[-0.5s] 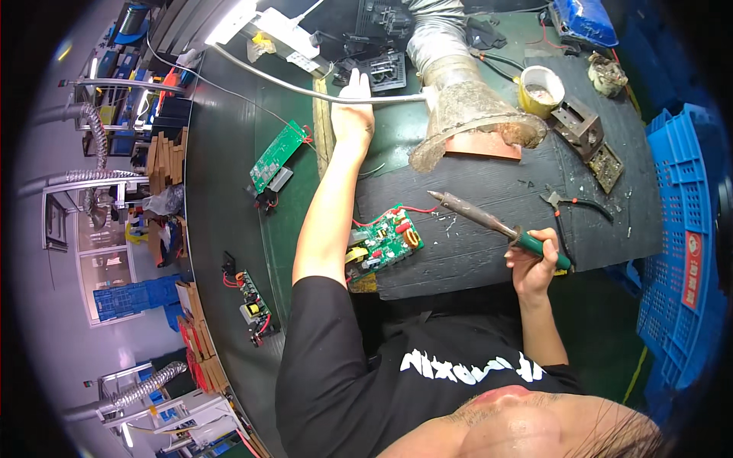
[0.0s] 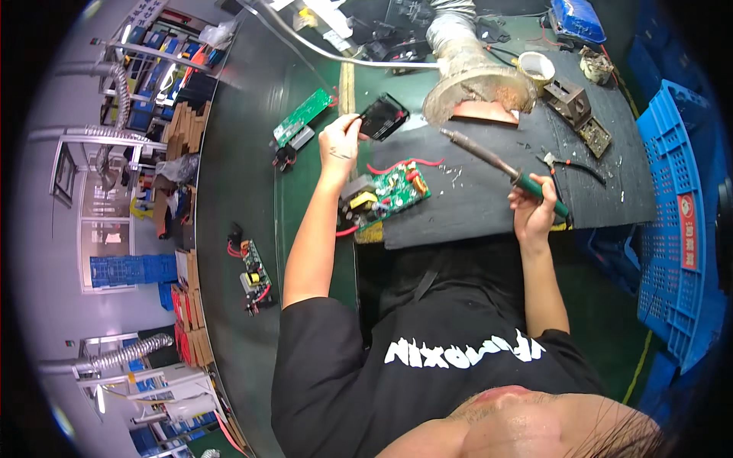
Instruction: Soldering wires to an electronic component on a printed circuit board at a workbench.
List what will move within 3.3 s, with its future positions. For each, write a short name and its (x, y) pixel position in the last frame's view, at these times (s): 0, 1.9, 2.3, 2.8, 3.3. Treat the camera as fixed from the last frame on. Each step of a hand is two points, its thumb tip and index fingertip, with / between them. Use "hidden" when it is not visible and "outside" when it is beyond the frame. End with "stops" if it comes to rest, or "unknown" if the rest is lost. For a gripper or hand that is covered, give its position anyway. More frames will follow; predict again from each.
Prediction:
soldering iron with green handle: (507, 172) (522, 181) (514, 183) (510, 179) (506, 186)
black plastic socket panel: (384, 117) (407, 144) (422, 137) stops
thin silver solder wire: (314, 72) (314, 72) (314, 72) (324, 112) (363, 127)
left hand: (360, 123)/(363, 118) (396, 145)/(402, 137) (412, 127)/(415, 122) (366, 139)/(369, 133) (406, 175)/(404, 168)
right hand: (550, 183)/(533, 178) (560, 192)/(547, 189) (555, 191)/(541, 189) (554, 189)/(538, 188) (555, 198)/(539, 190)

